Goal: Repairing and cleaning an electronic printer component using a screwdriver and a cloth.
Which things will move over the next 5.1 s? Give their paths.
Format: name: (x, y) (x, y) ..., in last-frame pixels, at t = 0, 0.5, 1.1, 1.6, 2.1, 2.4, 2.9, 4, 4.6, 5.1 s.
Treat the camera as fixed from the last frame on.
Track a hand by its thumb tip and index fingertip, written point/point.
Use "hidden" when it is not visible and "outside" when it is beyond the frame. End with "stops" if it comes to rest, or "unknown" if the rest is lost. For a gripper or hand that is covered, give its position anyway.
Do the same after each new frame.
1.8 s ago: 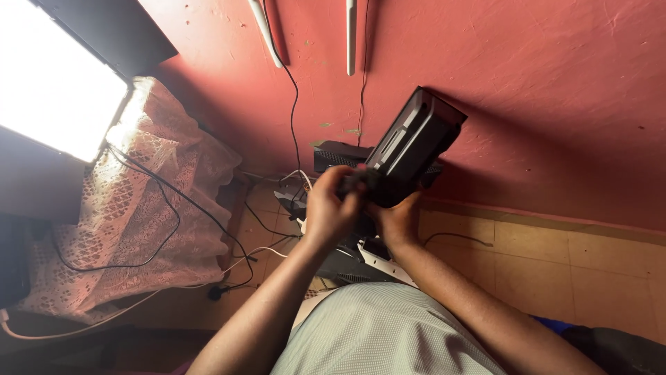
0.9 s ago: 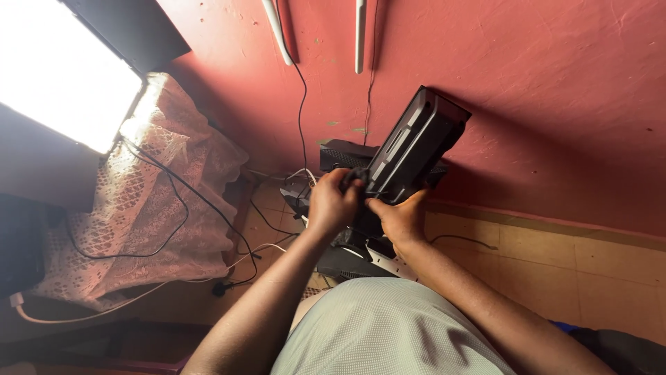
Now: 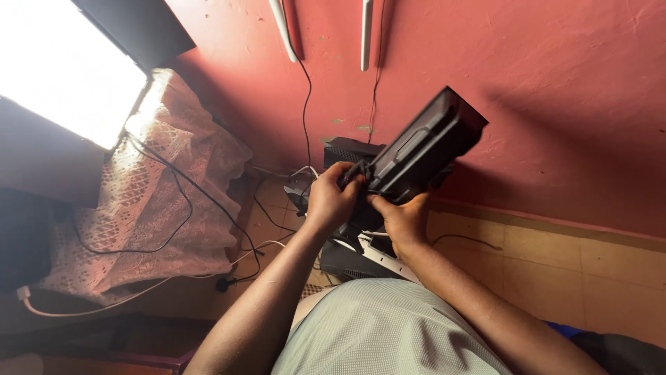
long black plastic speaker housing with a stand: (420, 152) (417, 168) (409, 169) (396, 173) (392, 212) (394, 230) (392, 246) (386, 244) (379, 239) (379, 240)
dark grey cloth with red markings: (353, 174) (311, 185) (316, 192) (296, 181) (290, 191) (296, 193) (305, 197) (288, 192) (298, 222) (303, 209)
left hand: (359, 176)/(355, 168) (319, 183)/(315, 183) (340, 199)/(320, 182) (308, 180)/(311, 180) (306, 189)/(313, 194) (312, 190)/(321, 196) (314, 197)/(319, 208) (286, 178)/(295, 190) (299, 222)/(291, 213) (306, 208)/(300, 206)
right hand: (372, 198)/(399, 176) (381, 189)/(406, 173) (378, 186)/(396, 176) (408, 185)/(387, 181) (392, 203)/(371, 204) (375, 207)/(354, 211) (364, 207)/(355, 217) (336, 209)/(327, 196) (332, 203)/(328, 190) (331, 205)/(324, 190)

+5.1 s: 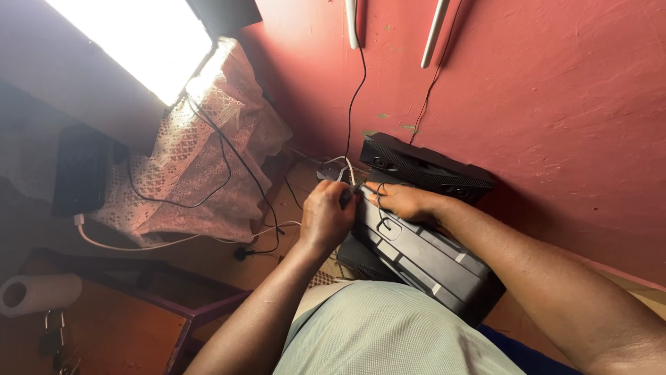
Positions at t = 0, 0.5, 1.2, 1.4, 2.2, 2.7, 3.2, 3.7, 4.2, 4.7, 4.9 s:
dark grey cloth with red markings: (346, 196) (330, 191) (335, 201) (346, 190) (346, 181) (360, 170) (354, 169) (335, 181) (344, 178) (319, 196) (323, 198)
left hand: (349, 195)/(343, 192) (337, 188)/(331, 181) (339, 205)/(337, 193) (347, 192)/(347, 179) (349, 185)/(344, 175) (362, 172)/(356, 165) (362, 168)/(355, 160) (338, 180)/(332, 173) (347, 181)/(343, 166) (324, 202)/(321, 187) (328, 201)/(327, 184)

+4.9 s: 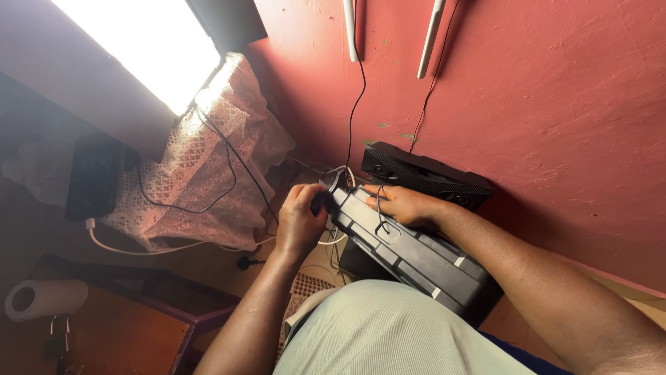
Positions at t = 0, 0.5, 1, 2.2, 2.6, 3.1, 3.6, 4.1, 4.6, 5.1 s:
dark grey cloth with red markings: (318, 201) (314, 200) (299, 207) (317, 198) (304, 181) (335, 184) (302, 164) (348, 203) (356, 196) (362, 187)
left hand: (323, 204)/(322, 187) (320, 203)/(319, 190) (305, 208)/(298, 196) (324, 198)/(320, 190) (310, 178)/(300, 173) (335, 187)/(332, 173) (292, 152)/(288, 155) (331, 186)/(345, 186) (349, 182)/(342, 185) (364, 179)/(340, 188)
right hand: (367, 203)/(363, 188) (367, 201)/(366, 187) (368, 198)/(367, 184) (366, 199)/(365, 186) (366, 202)/(364, 188) (363, 206)/(362, 185) (374, 196)/(374, 181) (364, 194)/(370, 168) (387, 195)/(382, 186) (362, 202)/(397, 168)

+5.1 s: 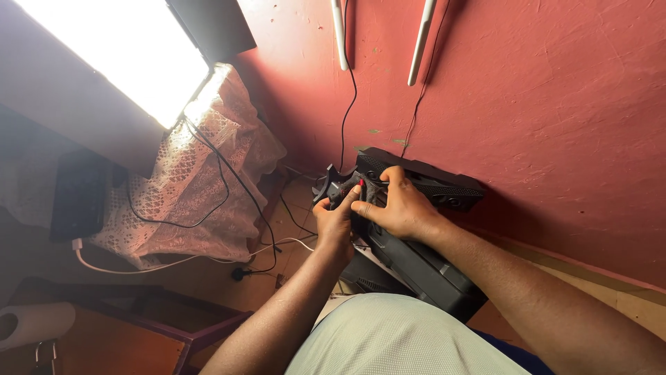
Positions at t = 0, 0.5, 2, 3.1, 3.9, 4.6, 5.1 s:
long black plastic speaker housing with a stand: (406, 253) (407, 253) (412, 257) (415, 264) (418, 267) (417, 267) (417, 254)
dark grey cloth with red markings: (356, 195) (354, 202) (358, 220) (365, 227) (367, 230) (366, 231) (368, 216)
left hand: (357, 188)/(334, 196) (319, 183)/(339, 192) (348, 200)/(349, 199) (354, 198)/(349, 214) (349, 202)/(347, 212) (348, 205)/(347, 209) (343, 187)/(309, 188)
right hand: (357, 210)/(390, 174) (379, 204)/(370, 181) (372, 241)/(362, 198) (378, 249)/(368, 215) (381, 249)/(370, 218) (382, 252)/(377, 202) (380, 236)/(387, 198)

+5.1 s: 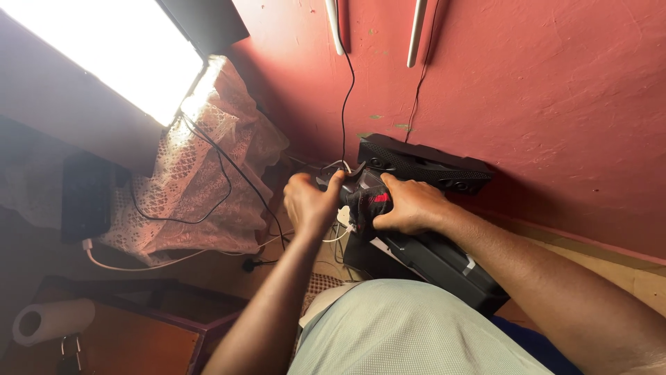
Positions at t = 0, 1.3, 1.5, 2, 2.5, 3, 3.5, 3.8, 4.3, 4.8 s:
long black plastic speaker housing with a stand: (420, 243) (413, 236) (413, 235) (409, 231) (406, 232) stops
dark grey cloth with red markings: (369, 206) (364, 192) (361, 191) (358, 184) stops
left hand: (344, 177)/(309, 179) (347, 155)/(343, 157) (345, 156)/(345, 158) (341, 153)/(341, 159) (338, 154)/(340, 165) (340, 154)/(345, 162) (337, 154)/(342, 163) (336, 152)/(339, 165) stops
right hand: (382, 226)/(388, 186) (373, 211)/(385, 168) (370, 209)/(384, 170) (361, 204)/(379, 160) (359, 206)/(380, 166) (363, 206)/(385, 171) stops

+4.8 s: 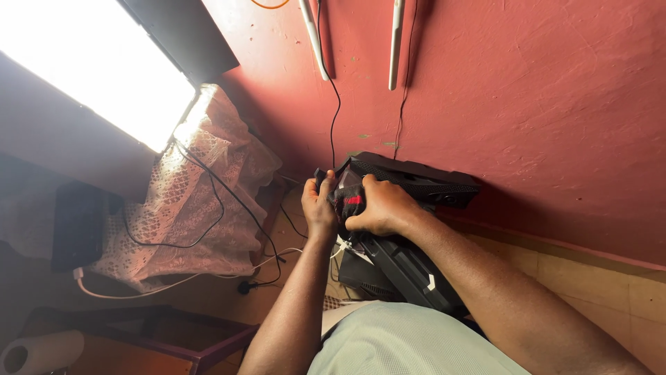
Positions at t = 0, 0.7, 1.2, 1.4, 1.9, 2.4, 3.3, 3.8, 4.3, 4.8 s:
long black plastic speaker housing with a stand: (398, 253) (403, 252) (405, 251) (408, 253) (410, 256) (412, 261) (412, 264) (415, 266) (417, 262) (404, 258)
dark grey cloth with red markings: (351, 204) (358, 206) (359, 208) (362, 210) (365, 209) (369, 218) (369, 221) (376, 221) (375, 212) (368, 201)
left hand: (326, 172)/(328, 181) (337, 191)/(337, 184) (337, 211)/(322, 181) (344, 208)/(336, 178) (347, 211)/(349, 177) (359, 219)/(351, 191) (344, 212)/(342, 175) (352, 212)/(356, 183) (345, 198)/(345, 176) (321, 202)/(362, 193)
right hand: (355, 227)/(373, 192) (361, 226)/(377, 200) (363, 228)/(371, 199) (367, 230)/(373, 202) (371, 231)/(373, 203) (376, 238)/(377, 212) (375, 243)/(370, 217) (382, 243)/(374, 213) (381, 231)/(372, 203) (367, 220)/(361, 199)

